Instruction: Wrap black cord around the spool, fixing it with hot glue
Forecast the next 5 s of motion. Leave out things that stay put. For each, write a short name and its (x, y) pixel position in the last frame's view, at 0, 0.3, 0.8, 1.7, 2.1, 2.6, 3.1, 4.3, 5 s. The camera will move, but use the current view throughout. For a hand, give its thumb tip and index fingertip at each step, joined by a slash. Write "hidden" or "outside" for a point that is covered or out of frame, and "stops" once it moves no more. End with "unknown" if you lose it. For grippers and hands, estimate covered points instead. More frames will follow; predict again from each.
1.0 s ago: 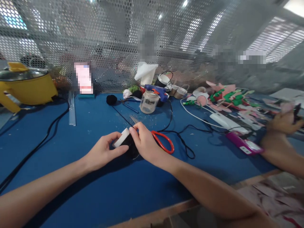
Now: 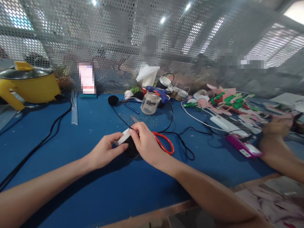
white spool wrapped in black cord: (129, 143) (128, 140) (127, 140) (127, 141) (129, 143) (127, 140) (127, 139) (124, 136) (124, 137)
blue hot glue gun: (159, 93) (159, 93) (159, 93) (159, 93) (159, 93) (157, 93) (159, 82) (147, 137) (148, 136)
black cord strand: (123, 119) (123, 118) (123, 119) (122, 116) (109, 119) (111, 120) stops
left hand: (128, 144)/(126, 147) (126, 143)/(128, 144) (125, 140)/(125, 143) (124, 138)/(121, 141) (125, 139)/(122, 142) (123, 138)/(118, 143) (122, 138)/(118, 143) (121, 134)/(117, 139) (122, 135)/(122, 134)
right hand: (132, 130)/(132, 133) (132, 130)/(129, 126) (130, 131)/(128, 130) (132, 126)/(132, 128) (116, 124)/(116, 125) (157, 91)/(161, 98) (156, 90)/(157, 94) (143, 144)/(149, 148) (143, 143)/(147, 148)

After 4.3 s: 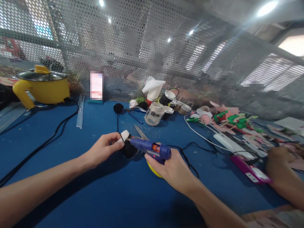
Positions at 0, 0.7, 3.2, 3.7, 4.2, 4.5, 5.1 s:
blue hot glue gun: (152, 149) (153, 148) (151, 151) (149, 153) (152, 152) (157, 145) (157, 143)
left hand: (126, 142)/(121, 147) (126, 143)/(126, 142) (126, 146)/(129, 146) (127, 148)/(128, 148) unknown
right hand: (147, 155)/(153, 161) (147, 154)/(151, 160) (148, 157)/(152, 164) (147, 158)/(151, 165) (148, 157)/(152, 165) (151, 152)/(153, 159) (152, 151)/(154, 158)

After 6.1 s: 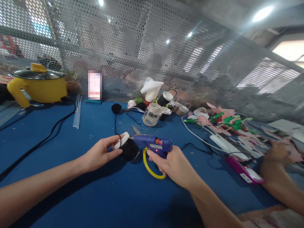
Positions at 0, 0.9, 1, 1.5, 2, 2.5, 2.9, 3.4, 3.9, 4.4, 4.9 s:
blue hot glue gun: (154, 144) (154, 143) (154, 142) (159, 117) (160, 105) stops
black cord strand: (115, 127) (115, 126) (115, 126) (114, 125) (114, 125) (114, 125) (114, 126) (125, 121) (127, 122) (127, 124) (125, 126)
left hand: (123, 150)/(128, 142) (123, 149)/(128, 142) (123, 149)/(128, 141) (121, 146)/(125, 135) (120, 145)/(123, 138) (121, 146)/(125, 136) (121, 148)/(125, 143) (124, 147)/(121, 149) (125, 150)/(123, 151) (124, 152)/(121, 151) (126, 154)/(123, 153)
right hand: (149, 151)/(153, 160) (148, 151)/(152, 161) (149, 149)/(153, 157) (155, 122)/(157, 123) (156, 102)/(157, 108) (134, 122)/(137, 125) (116, 135)/(122, 139) (132, 129)/(134, 132) (135, 131)/(135, 133) (135, 133)/(135, 138) (133, 138)/(133, 141)

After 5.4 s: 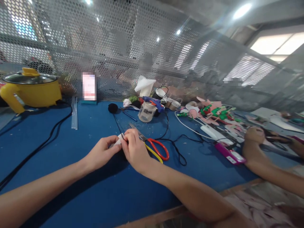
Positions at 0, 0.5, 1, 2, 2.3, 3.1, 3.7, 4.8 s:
white spool wrapped in black cord: (122, 145) (121, 152) (117, 154) (116, 154) (119, 146) (121, 140) stops
blue hot glue gun: (155, 103) (155, 103) (152, 96) (153, 108) (154, 116) (143, 140) (141, 143) (143, 140)
left hand: (124, 143)/(123, 149) (118, 145)/(115, 148) (118, 144)/(115, 147) (119, 147)/(117, 148) (119, 145)/(115, 144) (117, 144)/(120, 141) (118, 144)/(121, 138) (118, 144)/(122, 134)
right hand: (123, 139)/(123, 141) (162, 96)/(164, 101) (151, 106)/(153, 105) (148, 119)/(149, 114) (147, 130)/(143, 126) (138, 148)/(136, 147) (137, 149)/(141, 152) (139, 146)/(142, 149)

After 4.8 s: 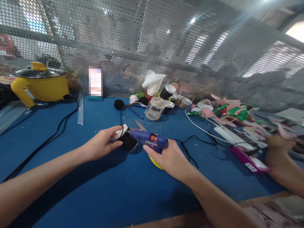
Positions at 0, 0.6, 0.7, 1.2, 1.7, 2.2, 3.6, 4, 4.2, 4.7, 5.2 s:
blue hot glue gun: (150, 139) (150, 140) (149, 140) (150, 136) (150, 136) (150, 135) (149, 140) (151, 134) (151, 133) (151, 134) (150, 137)
right hand: (146, 146)/(149, 149) (145, 146)/(147, 149) (145, 146)/(146, 148) (145, 143)/(144, 143) (146, 142)/(145, 144) (146, 142)/(145, 142) (144, 147)/(147, 151) (147, 140)/(147, 143) (147, 140)/(147, 144) (146, 141)/(147, 144) (145, 144)/(145, 146)

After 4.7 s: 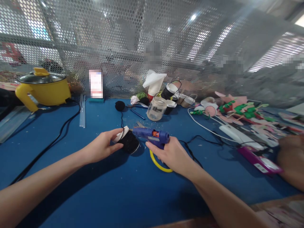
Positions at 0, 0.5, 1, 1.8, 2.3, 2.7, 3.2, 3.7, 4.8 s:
blue hot glue gun: (152, 136) (152, 139) (144, 147) (153, 135) (153, 134) (154, 136) (157, 122) (168, 97) (166, 101)
right hand: (147, 143)/(148, 145) (147, 146)/(147, 148) (143, 152)/(149, 158) (148, 142)/(149, 147) (148, 141)/(151, 148) (148, 143)/(150, 148) (155, 130)/(157, 133) (162, 95)/(165, 101) (129, 124)/(129, 127)

